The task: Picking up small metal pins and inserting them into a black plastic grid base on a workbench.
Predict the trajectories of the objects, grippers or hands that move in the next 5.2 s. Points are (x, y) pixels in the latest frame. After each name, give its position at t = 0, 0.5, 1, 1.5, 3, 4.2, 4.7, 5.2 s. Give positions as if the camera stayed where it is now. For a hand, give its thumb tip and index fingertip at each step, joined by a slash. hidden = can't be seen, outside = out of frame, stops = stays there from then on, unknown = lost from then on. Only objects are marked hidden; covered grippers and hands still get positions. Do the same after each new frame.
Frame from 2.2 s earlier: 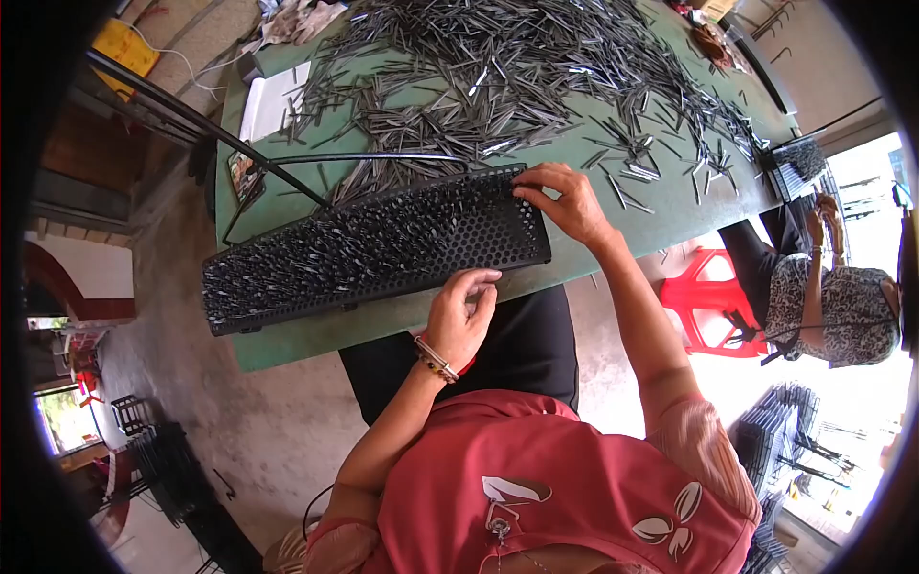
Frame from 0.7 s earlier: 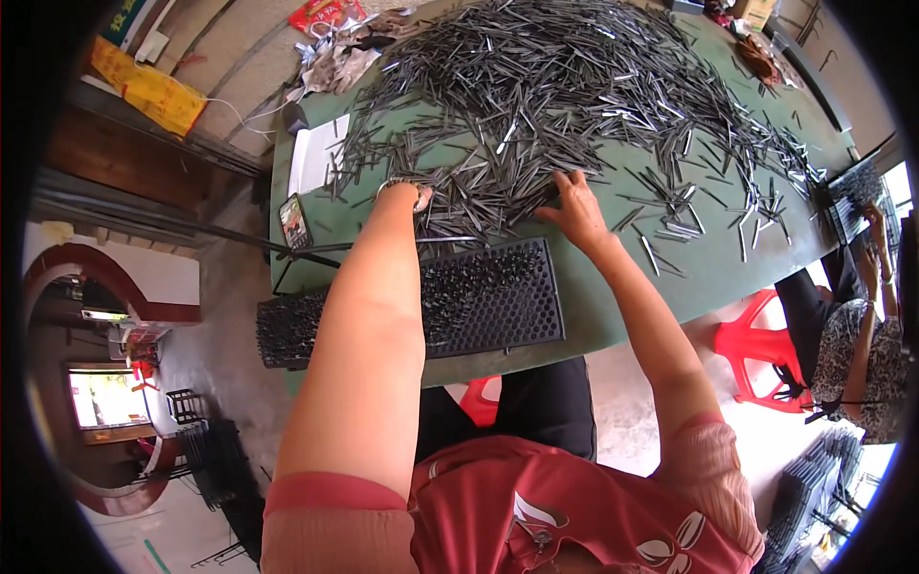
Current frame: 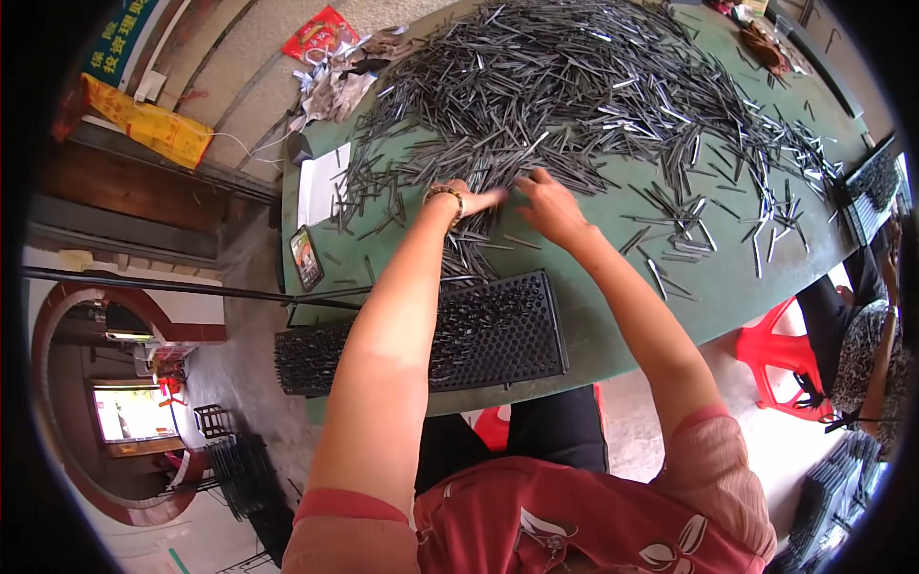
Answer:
bundle of thin metal pins: hidden hidden hidden hidden (534, 149) (527, 200) (512, 226) (506, 381)
left hand: (498, 194)/(452, 186) (503, 202)/(470, 185) (514, 201)/(488, 188) (503, 193)/(486, 184) (531, 112)/(528, 111) (557, 192)/(552, 195) (512, 193)/(531, 202) (524, 380)/(533, 380)
right hand: (523, 212)/(521, 187) (563, 230)/(563, 220) (569, 227)/(568, 220) (572, 227)/(571, 220) (589, 140)/(560, 134) (526, 117)/(500, 147) (516, 154)/(499, 175) (529, 318)/(508, 307)

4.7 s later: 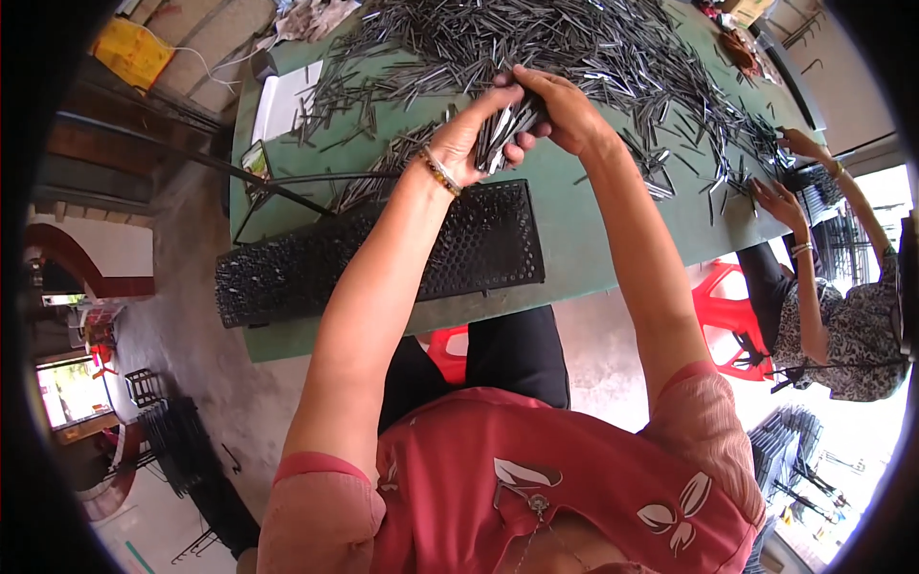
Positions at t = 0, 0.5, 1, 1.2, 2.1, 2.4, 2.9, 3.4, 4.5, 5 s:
bundle of thin metal pins: (507, 132) (489, 286) (470, 312) (468, 314) (455, 310) (463, 310) stops
left hand: (520, 96)/(531, 110) (511, 281)/(516, 285) (483, 297)/(497, 301) (480, 296)/(494, 303) (470, 314)/(479, 304) (479, 316)/(489, 303) (479, 322)/(486, 310) (473, 330)/(473, 310) (477, 316)/(487, 308) (477, 315)/(487, 307)
right hand: (519, 70)/(497, 87) (522, 214)/(492, 211) (494, 217)/(494, 211) (467, 220)/(464, 205) (472, 270)/(479, 269) (483, 217)/(487, 209) (470, 231)/(468, 213) (446, 274)/(467, 265) (485, 226)/(486, 210) (482, 272)/(489, 264)

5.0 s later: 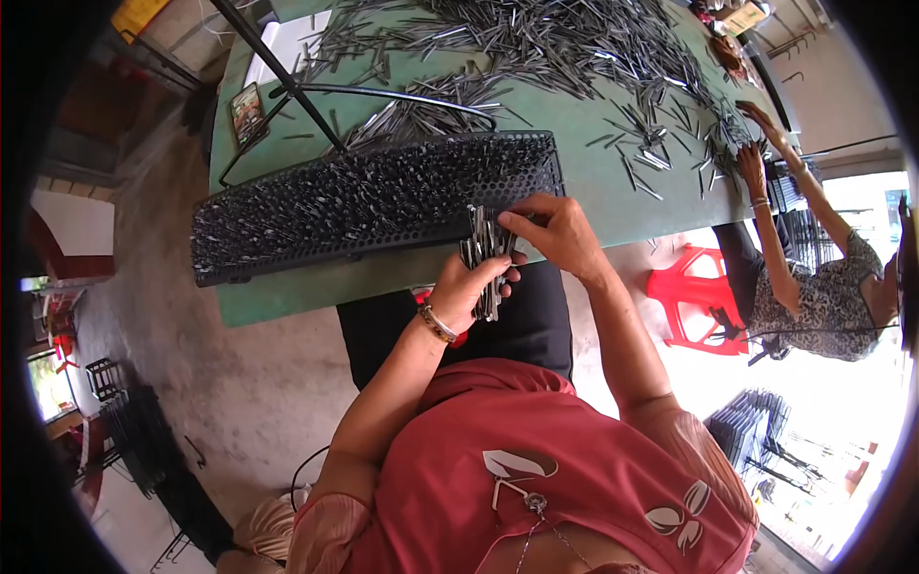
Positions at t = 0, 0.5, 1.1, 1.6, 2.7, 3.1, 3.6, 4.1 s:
bundle of thin metal pins: (487, 258) (489, 261) (495, 260) (494, 262) (505, 269) (496, 266) (496, 261) (496, 256)
left hand: (504, 258)/(512, 251) (507, 262)/(513, 258) (513, 261)/(520, 255) (512, 263)/(518, 260) (526, 276)/(530, 264) (512, 269)/(519, 263) (519, 260)/(523, 252) (518, 256)/(521, 255)
right hand: (512, 214)/(515, 208) (523, 168)/(525, 154) (527, 209)/(529, 211) (549, 152)/(552, 146) (529, 184)/(527, 199) (531, 191)/(532, 205) (514, 223)/(514, 222) (540, 201)/(537, 189)

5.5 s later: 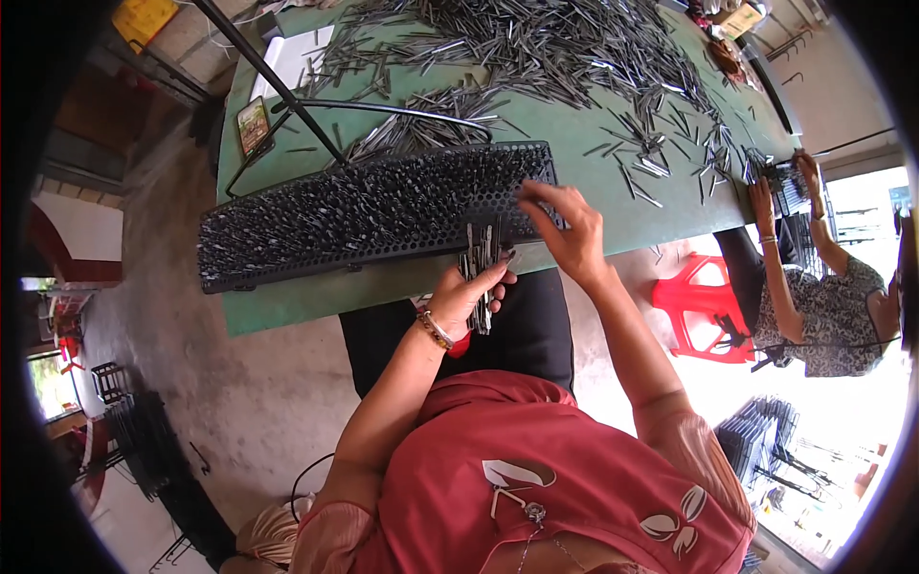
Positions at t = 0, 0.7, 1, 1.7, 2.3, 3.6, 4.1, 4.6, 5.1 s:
bundle of thin metal pins: (481, 270) (478, 276) (472, 275) (399, 276) (374, 282) (462, 278) (471, 284) (473, 287) (481, 284)
left hand: (502, 269)/(507, 263) (497, 273)/(499, 269) (492, 276)/(494, 272) (425, 271)/(416, 261) (393, 268)/(387, 263) (486, 278)/(489, 276) (494, 288)/(498, 282) (497, 292)/(501, 287) (504, 294)/(505, 288)
right hand: (526, 212)/(525, 189) (485, 192)/(481, 171) (496, 219)/(496, 202) (508, 192)/(512, 163) (508, 182)/(507, 161) (512, 181)/(513, 162) (505, 185)/(502, 168) (503, 191)/(499, 177) (491, 229)/(486, 225)

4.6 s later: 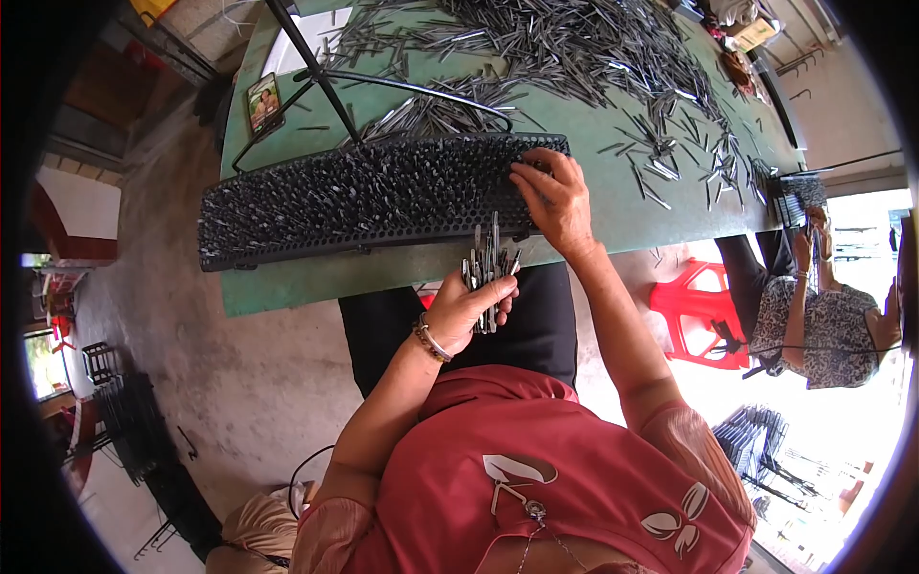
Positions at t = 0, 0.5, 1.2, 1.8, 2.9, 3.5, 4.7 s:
left hand: (511, 281)/(515, 277) (518, 283)/(519, 278) (512, 279)/(519, 272) (515, 281)/(521, 274) (504, 271)/(510, 262) (510, 259)/(514, 253) (511, 276)/(517, 264)
right hand: (521, 181)/(519, 166) (510, 216)/(504, 213) (518, 165)/(518, 153) (514, 163)/(518, 157) (515, 198)/(517, 196) (534, 199)/(534, 199) (522, 181)/(525, 167)

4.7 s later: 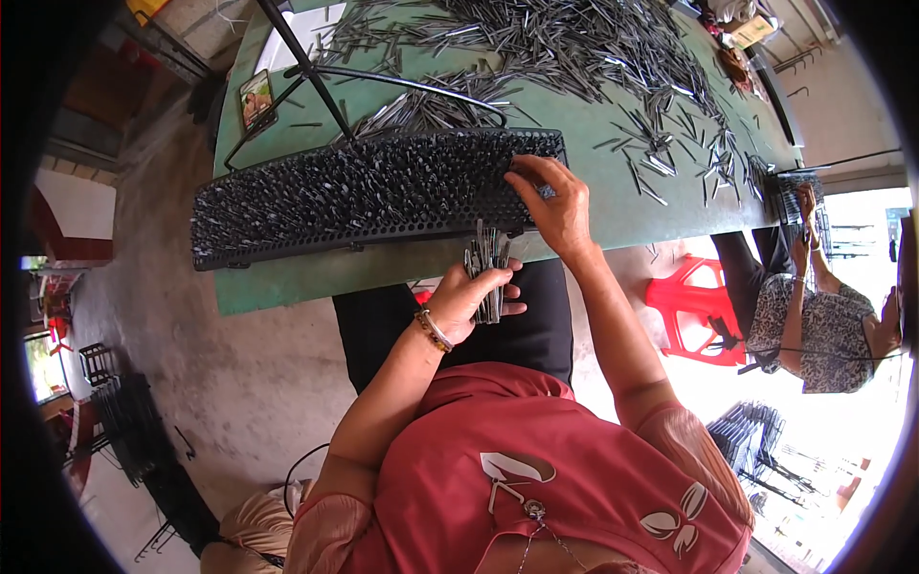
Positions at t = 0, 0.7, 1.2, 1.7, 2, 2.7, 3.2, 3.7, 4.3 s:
right hand: (516, 177)/(519, 162) (504, 216)/(505, 214) (518, 185)/(513, 184) (508, 175)/(504, 165) (509, 177)/(503, 167) (498, 193)/(494, 179) (500, 188)/(495, 173) (509, 226)/(507, 232) (520, 182)/(523, 170)

